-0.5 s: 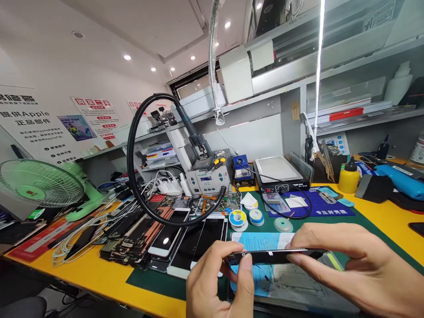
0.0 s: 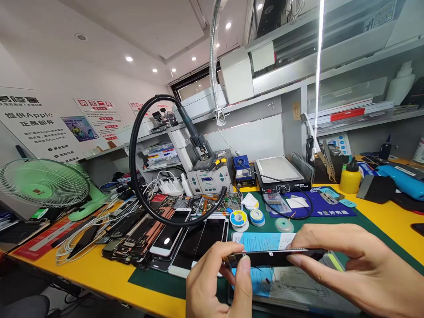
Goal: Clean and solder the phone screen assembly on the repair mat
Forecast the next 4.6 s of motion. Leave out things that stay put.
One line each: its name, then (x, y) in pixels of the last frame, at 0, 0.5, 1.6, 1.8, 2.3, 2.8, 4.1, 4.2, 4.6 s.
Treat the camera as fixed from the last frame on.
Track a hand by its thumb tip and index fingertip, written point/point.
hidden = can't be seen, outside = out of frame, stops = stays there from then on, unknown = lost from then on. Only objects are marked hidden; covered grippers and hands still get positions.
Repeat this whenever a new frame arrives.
phone screen assembly: (275, 258) (277, 264) (283, 264) stops
small blue spool with white label: (256, 218) (256, 218) (256, 218) (256, 218) (256, 218) (256, 216) (257, 209) (258, 208) (257, 203)
right hand: (290, 257)/(292, 265) (287, 253)/(300, 265) (298, 218)/(304, 230) (293, 210)/(307, 226) (298, 194)/(308, 211) (293, 196)/(306, 212) (292, 200)/(305, 215) stops

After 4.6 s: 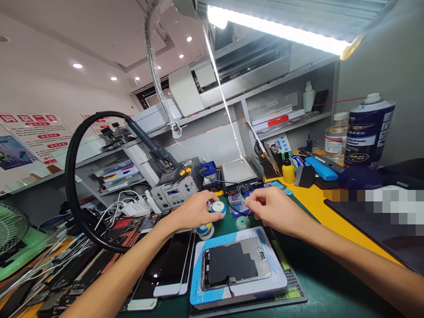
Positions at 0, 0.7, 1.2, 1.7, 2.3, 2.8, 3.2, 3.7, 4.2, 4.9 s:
small blue spool with white label: (218, 208) (221, 220) stops
solder wire spool with yellow-blue label: (205, 231) (206, 227) (211, 209) (224, 207) (210, 214) (205, 222) (206, 228) hidden hidden hidden
left hand: (224, 216)/(218, 205) (208, 227)/(201, 218) (212, 212)/(209, 206) (225, 210)/(227, 204) (209, 220)/(210, 206) (207, 215)/(204, 216) (206, 219)/(197, 229) (210, 220)/(215, 217) (223, 226)/(227, 234) (221, 230)/(221, 236)
right hand: (241, 202)/(253, 214) (240, 202)/(252, 214) (239, 204)/(250, 215) (237, 219)/(240, 230) (240, 201)/(245, 212) (233, 214)/(236, 225) (234, 218)/(238, 228) (232, 223)/(236, 233) (231, 226)/(235, 237) (242, 250)/(239, 235)

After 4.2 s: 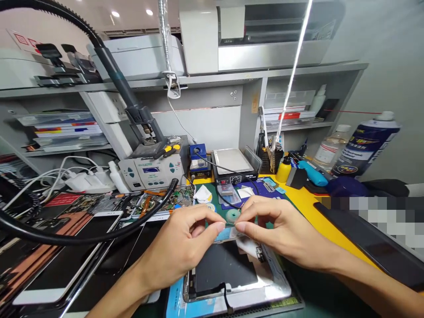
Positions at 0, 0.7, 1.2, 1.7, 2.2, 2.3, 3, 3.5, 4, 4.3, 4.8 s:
phone screen assembly: (229, 268) (229, 266) (228, 267) (228, 265) (234, 264) (234, 264) (239, 255) (242, 258) stops
left hand: (226, 222)/(226, 232) (221, 226)/(215, 233) (220, 229)/(216, 235) (219, 230)/(215, 234) (212, 225)/(207, 236) (210, 226)/(206, 238) (214, 244)/(212, 256) (203, 260)/(200, 268) (197, 267)/(196, 278) (196, 267)/(195, 276) (193, 261)/(193, 264)
right hand: (237, 224)/(240, 237) (246, 253)/(240, 234) (254, 277)/(237, 240) (255, 277)/(238, 242) (267, 273)/(239, 233) (268, 262)/(239, 226) (247, 217)/(240, 203) (240, 215)/(237, 206) (238, 212)/(237, 208) (236, 211)/(237, 207) (233, 193)/(237, 202)

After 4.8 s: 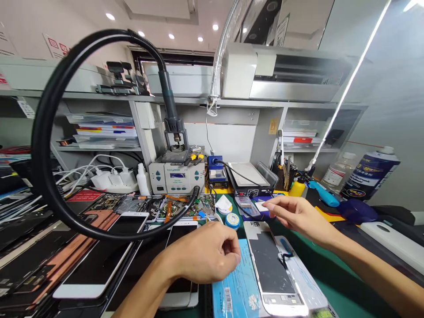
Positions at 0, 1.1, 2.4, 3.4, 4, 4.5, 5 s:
soldering iron: (221, 163) (259, 150) (284, 236) (284, 234) (290, 230) (296, 237) (299, 237)
left hand: (235, 264)/(234, 267) (245, 263)/(234, 264) (234, 267)/(237, 277) (237, 268)/(239, 278) (240, 273)/(238, 284) (237, 268)/(233, 279) (236, 268)/(233, 279)
right hand: (264, 203)/(263, 213) (260, 146)/(258, 149) (282, 212)/(281, 224) (279, 214)/(278, 224) (276, 214)/(275, 222) (277, 221)/(279, 226) (283, 220)/(283, 226)

